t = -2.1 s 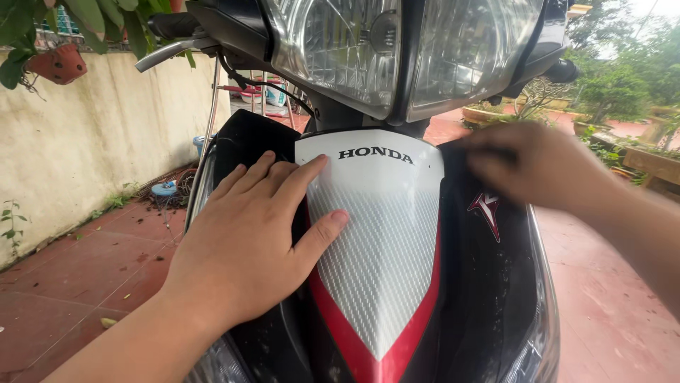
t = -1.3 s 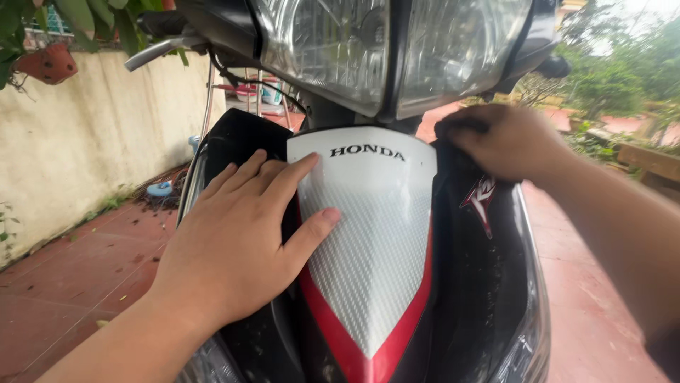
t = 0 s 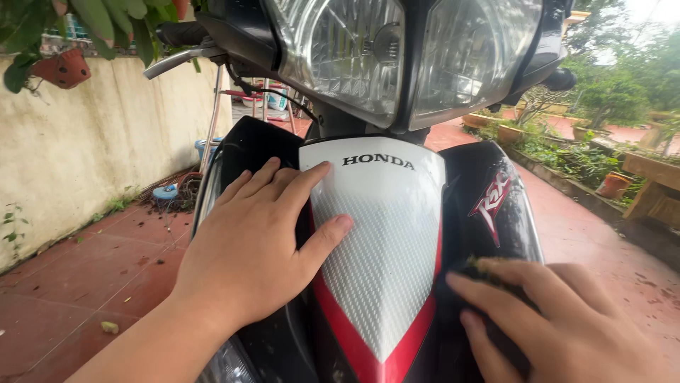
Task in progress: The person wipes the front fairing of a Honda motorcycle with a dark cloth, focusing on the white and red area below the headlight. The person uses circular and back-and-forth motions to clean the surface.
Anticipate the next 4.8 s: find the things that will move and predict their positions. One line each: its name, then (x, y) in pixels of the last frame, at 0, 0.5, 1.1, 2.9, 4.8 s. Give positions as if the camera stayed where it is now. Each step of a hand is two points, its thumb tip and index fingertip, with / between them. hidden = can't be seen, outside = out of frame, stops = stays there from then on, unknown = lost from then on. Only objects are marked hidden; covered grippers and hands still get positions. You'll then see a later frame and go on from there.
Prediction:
dark cloth: (476, 314) (464, 302) (476, 365) hidden (460, 262)
right hand: (468, 309)/(451, 273) (476, 333)/(448, 307) outside unknown

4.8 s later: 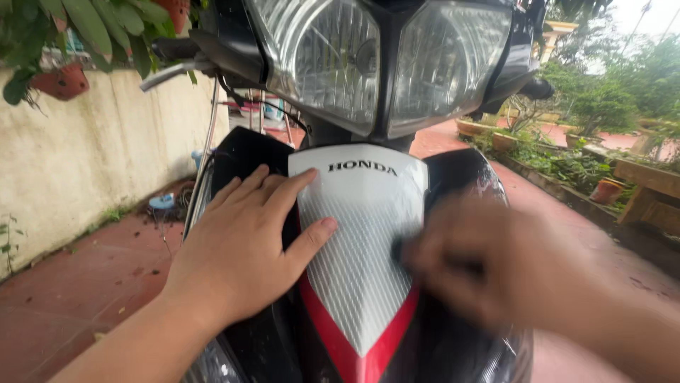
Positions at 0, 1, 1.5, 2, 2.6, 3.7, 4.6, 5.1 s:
dark cloth: (441, 259) (420, 159) (423, 161) (429, 164) (482, 136) (467, 169) (469, 322) (506, 289)
right hand: (422, 287)/(414, 285) (419, 164)/(431, 170) (414, 181)/(435, 167) (416, 182)/(434, 164) (461, 151)/(469, 142) (456, 186)/(460, 166) (473, 314)/(451, 275) (471, 301)/(494, 239)

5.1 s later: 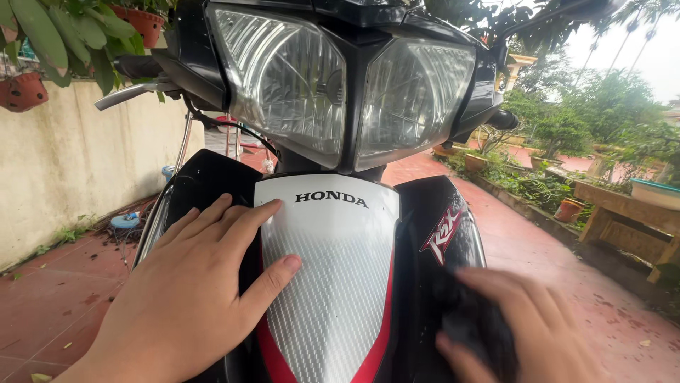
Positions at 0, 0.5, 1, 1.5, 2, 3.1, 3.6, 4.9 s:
dark cloth: (478, 324) (475, 284) (467, 275) (463, 268) (465, 247) (447, 305) (465, 299) (461, 220)
right hand: (443, 337)/(464, 272) (448, 305)/(473, 247) (442, 292)/(467, 239) (438, 291)/(456, 240) (439, 284)/(460, 228) (436, 310)/(431, 265) (454, 343)/(453, 260) (441, 251)/(453, 211)

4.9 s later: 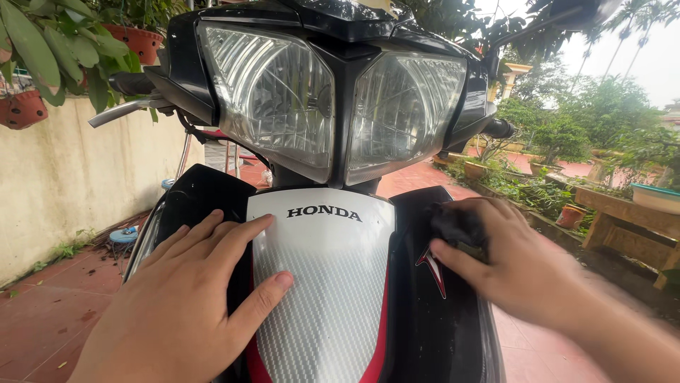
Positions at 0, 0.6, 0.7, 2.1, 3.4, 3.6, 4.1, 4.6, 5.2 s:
dark cloth: (460, 229) (424, 172) (423, 177) (445, 304) (434, 336) (424, 220) (440, 260) (451, 263) (448, 265)
right hand: (441, 261)/(452, 219) (406, 183)/(416, 179) (406, 188)/(420, 183) (420, 319)/(423, 275) (409, 351)/(398, 304) (406, 242)/(409, 219) (417, 274)/(418, 245) (428, 281)/(426, 237) (428, 277)/(417, 241)

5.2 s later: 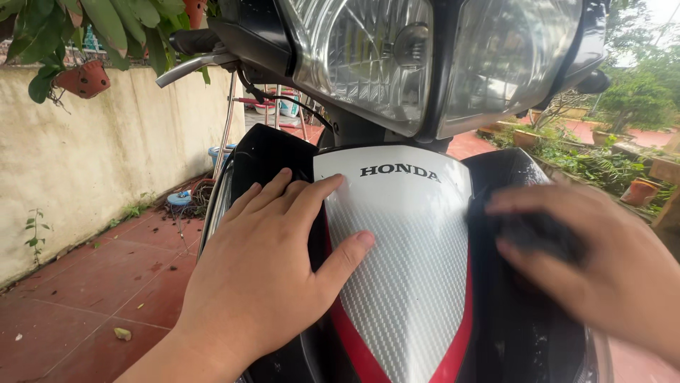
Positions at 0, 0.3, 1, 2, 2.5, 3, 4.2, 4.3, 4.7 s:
dark cloth: (534, 234) (497, 127) (479, 166) (471, 175) (471, 175) (513, 213) (486, 145) (479, 170) (503, 138)
right hand: (509, 246)/(496, 207) (473, 143)/(480, 126) (476, 193)/(492, 167) (468, 193)/(481, 165) (456, 194)/(476, 153) (494, 234)/(555, 203) (487, 155)/(478, 151) (478, 186)/(472, 178) (499, 152)/(491, 151)

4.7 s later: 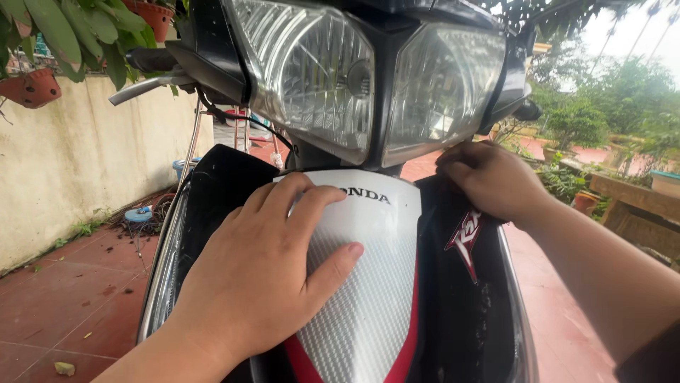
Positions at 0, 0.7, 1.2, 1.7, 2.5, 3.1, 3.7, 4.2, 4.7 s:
dark cloth: (455, 160) (449, 195) (444, 187) (455, 175) (437, 268) (444, 277) (444, 274) (440, 279) (442, 272)
right hand: (451, 172)/(445, 170) (448, 203)/(436, 196) (444, 195)/(436, 188) (450, 180)/(444, 168) (433, 279)/(416, 227) (440, 284)/(428, 257) (436, 282)/(423, 260) (430, 284)/(423, 253) (435, 268)/(421, 235)

